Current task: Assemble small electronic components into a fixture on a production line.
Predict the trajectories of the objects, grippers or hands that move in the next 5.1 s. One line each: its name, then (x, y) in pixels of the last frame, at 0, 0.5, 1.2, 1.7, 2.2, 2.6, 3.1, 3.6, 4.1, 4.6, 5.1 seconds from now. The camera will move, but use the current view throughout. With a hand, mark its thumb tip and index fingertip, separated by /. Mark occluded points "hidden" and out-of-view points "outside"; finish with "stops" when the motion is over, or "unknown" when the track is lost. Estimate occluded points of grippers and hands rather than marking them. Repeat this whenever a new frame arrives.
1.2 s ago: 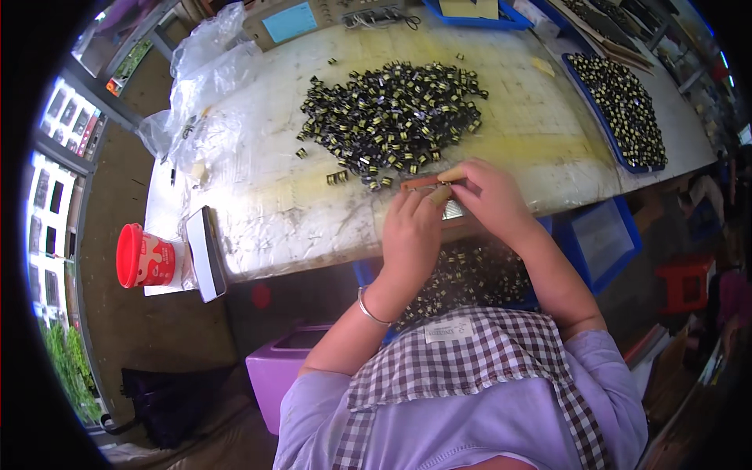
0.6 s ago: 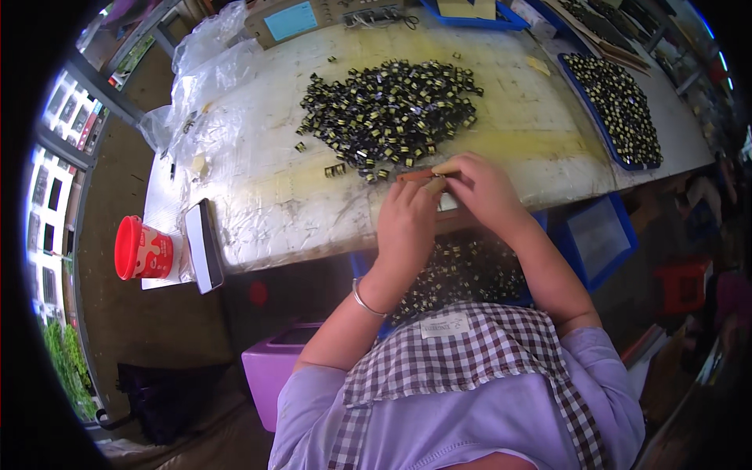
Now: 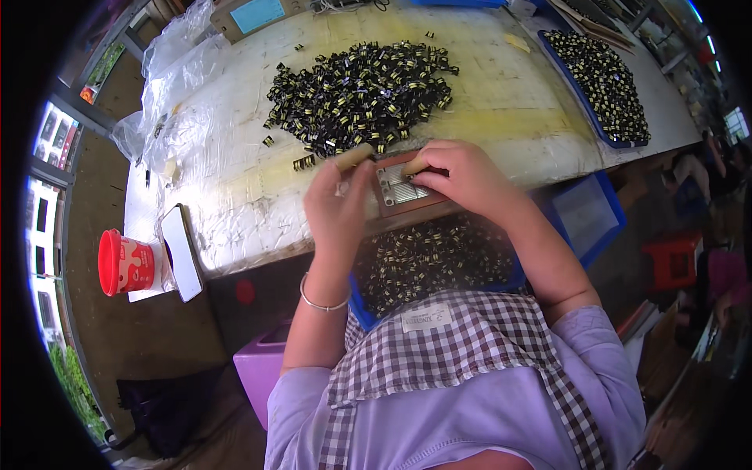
small black and yellow coil component: (408, 177) (410, 177) (423, 172) hidden hidden hidden hidden hidden hidden hidden hidden
small black and yellow coil component: (374, 156) (382, 161) (393, 168) hidden hidden hidden hidden hidden hidden hidden hidden
small black and yellow coil component: hidden hidden hidden hidden (423, 141) (429, 149) (427, 155) (429, 157) (411, 176) (409, 177) (418, 165)
left hand: (364, 162)/(362, 148) (388, 152)/(384, 149) (397, 173)/(396, 160) (399, 178)/(401, 167) (412, 182)/(412, 172) (414, 179)/(413, 169) (417, 186)/(417, 176) (415, 184)/(419, 170) (330, 148)/(326, 132) (322, 193)/(318, 178) (347, 193)/(345, 177)
right hand: (419, 180)/(413, 171) (418, 182)/(416, 173) (430, 184)/(431, 175) (429, 180)/(424, 169) (421, 145)/(420, 131) (426, 158)/(428, 141) (432, 163)/(434, 151) (432, 161)/(438, 149) (419, 181)/(417, 172) (416, 183)/(415, 173) (424, 171)/(422, 158)

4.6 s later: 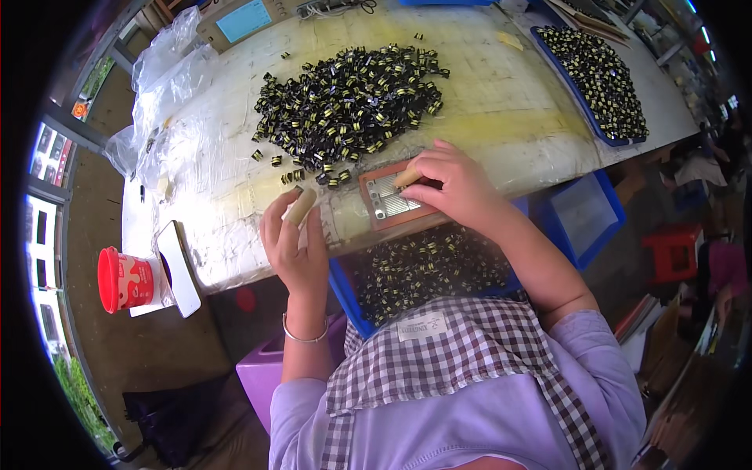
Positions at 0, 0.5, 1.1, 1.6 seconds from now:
small black and yellow coil component: (399, 189) (409, 175) hidden hidden
left hand: (312, 210)/(306, 195) (337, 208)/(334, 193) (389, 131)/(377, 88) (341, 139)/(323, 105)
right hand: (408, 195)/(406, 185) (415, 181)/(412, 168) (398, 107)/(392, 90) (426, 115)/(422, 102)

